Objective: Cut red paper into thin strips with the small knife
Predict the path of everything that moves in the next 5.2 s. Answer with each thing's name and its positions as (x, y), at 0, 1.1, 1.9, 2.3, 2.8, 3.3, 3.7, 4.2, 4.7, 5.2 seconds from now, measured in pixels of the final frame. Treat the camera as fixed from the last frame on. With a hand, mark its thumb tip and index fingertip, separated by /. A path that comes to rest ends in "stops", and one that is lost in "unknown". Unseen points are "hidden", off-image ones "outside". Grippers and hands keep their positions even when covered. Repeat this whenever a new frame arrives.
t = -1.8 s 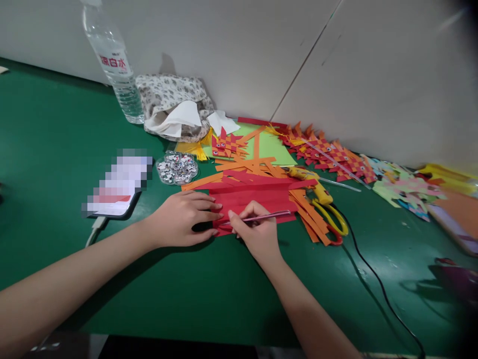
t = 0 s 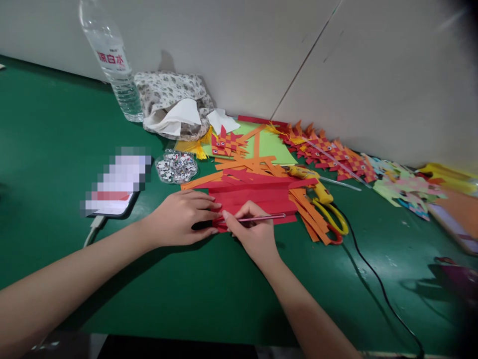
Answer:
small pink craft knife: (254, 219) (253, 220) (254, 220) (279, 218) (254, 221) (247, 229) (262, 219) (254, 223) (245, 229) (252, 227)
folded red paper sheet: (245, 203) (244, 204) (245, 203) (250, 208) (252, 189) (241, 204) (240, 217) (220, 246) (207, 275) (202, 264)
left hand: (215, 228)/(220, 219) (215, 228)/(220, 219) (215, 229)/(220, 219) (212, 211)/(214, 212) (224, 211)/(223, 216) (226, 213)/(214, 226) (228, 228)/(214, 237) (229, 221)/(212, 234) (230, 218)/(232, 229) (227, 208)/(224, 220)
right hand: (225, 213)/(239, 226) (224, 214)/(239, 227) (225, 214)/(240, 228) (258, 201)/(264, 223) (234, 206)/(243, 225) (223, 223)/(229, 236) (247, 201)/(251, 220) (239, 207)/(239, 222) (225, 221)/(228, 232) (236, 210)/(243, 222)

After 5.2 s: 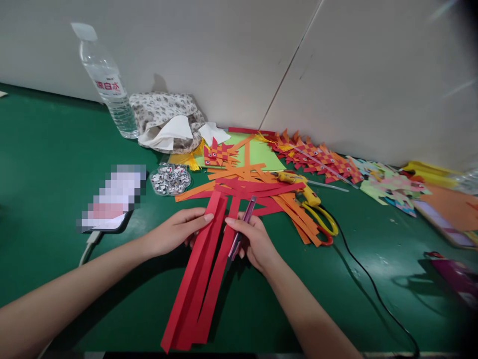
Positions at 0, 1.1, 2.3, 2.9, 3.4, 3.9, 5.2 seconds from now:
small pink craft knife: (240, 232) (273, 218) (264, 226) (261, 220) (266, 220) (295, 233) (287, 227)
folded red paper sheet: (194, 271) (205, 186) (233, 214) (227, 212) (226, 216) (229, 202) (228, 220)
thin red paper strip: (217, 273) (259, 212) hidden hidden hidden (256, 213) (256, 213)
left hand: (216, 216)/(215, 227) (208, 210)/(207, 192) (205, 226)/(212, 222) (206, 223)/(213, 193) (206, 220)/(215, 217) (198, 202)/(200, 200) (203, 223)/(215, 216)
right hand: (225, 217)/(232, 229) (259, 207)/(252, 201) (246, 221)/(235, 227) (259, 207)/(242, 224) (236, 212)/(246, 218) (280, 202)/(264, 200) (279, 210)/(252, 202)

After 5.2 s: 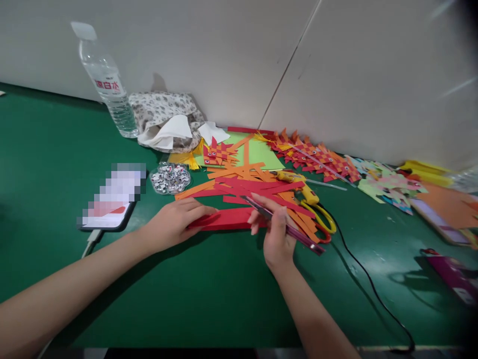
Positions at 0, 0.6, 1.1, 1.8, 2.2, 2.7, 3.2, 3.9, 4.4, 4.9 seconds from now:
small pink craft knife: (285, 224) (258, 223) (261, 225) (259, 225) (268, 224) (279, 224) (292, 223) (308, 223) (315, 223) (330, 222)
left hand: (203, 222)/(215, 215) (209, 237)/(216, 203) (206, 227)/(224, 215) stops
right hand: (278, 208)/(251, 200) (230, 217)/(234, 225) (231, 220)/(243, 228) (232, 219)/(246, 228) (240, 219)/(255, 228) (251, 219)/(265, 227) (264, 220)/(277, 226) (278, 220)/(291, 227) (283, 220)/(297, 227) (295, 215)/(309, 224)

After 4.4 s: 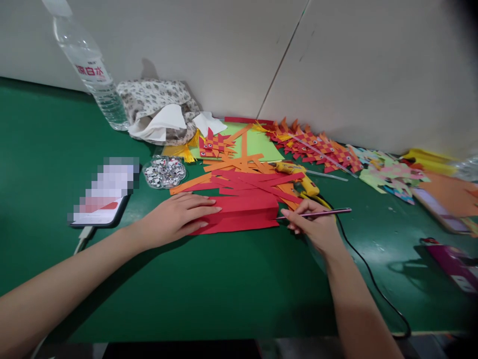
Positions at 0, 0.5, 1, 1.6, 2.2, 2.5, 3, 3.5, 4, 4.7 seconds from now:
small pink craft knife: (315, 214) (330, 213) (254, 217) (248, 219) (273, 217) (282, 217) (296, 217) (311, 217) (320, 217) (284, 223)
right hand: (282, 212)/(296, 218) (294, 207)/(309, 215) (223, 213)/(239, 222) (221, 213)/(237, 223) (244, 212)/(258, 222) (253, 213)/(266, 221) (265, 213)/(279, 221) (277, 212)/(290, 221) (285, 212)/(298, 220) (250, 215)/(262, 224)

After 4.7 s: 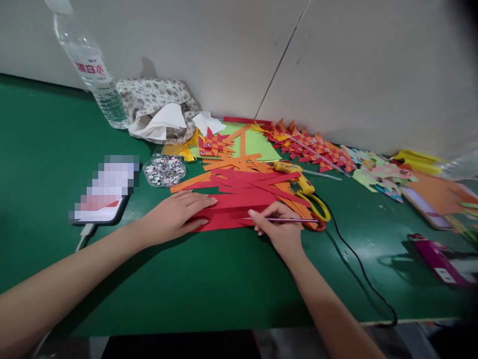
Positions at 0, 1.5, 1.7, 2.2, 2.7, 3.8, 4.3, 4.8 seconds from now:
small pink craft knife: (281, 219) (276, 215) (283, 214) (298, 215) (281, 241) (257, 207) (256, 206) (249, 209)
right hand: (249, 212)/(261, 220) (248, 211)/(261, 219) (256, 210)/(268, 218) (266, 208)/(278, 218) (252, 226)/(244, 222) (228, 208)/(238, 214) (229, 205)/(240, 213) (222, 208)/(236, 214)

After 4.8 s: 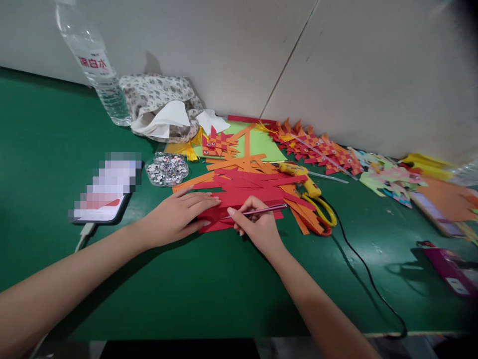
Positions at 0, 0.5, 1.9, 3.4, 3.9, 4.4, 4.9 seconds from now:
small pink craft knife: (255, 212) (258, 213) (275, 209) (263, 208) (251, 211) (247, 212) (250, 212)
right hand: (227, 210)/(241, 217) (231, 210)/(245, 217) (246, 204)/(260, 213) (239, 208)/(250, 214) (224, 209)/(238, 217) (220, 211)/(234, 219) (225, 211)/(238, 218)

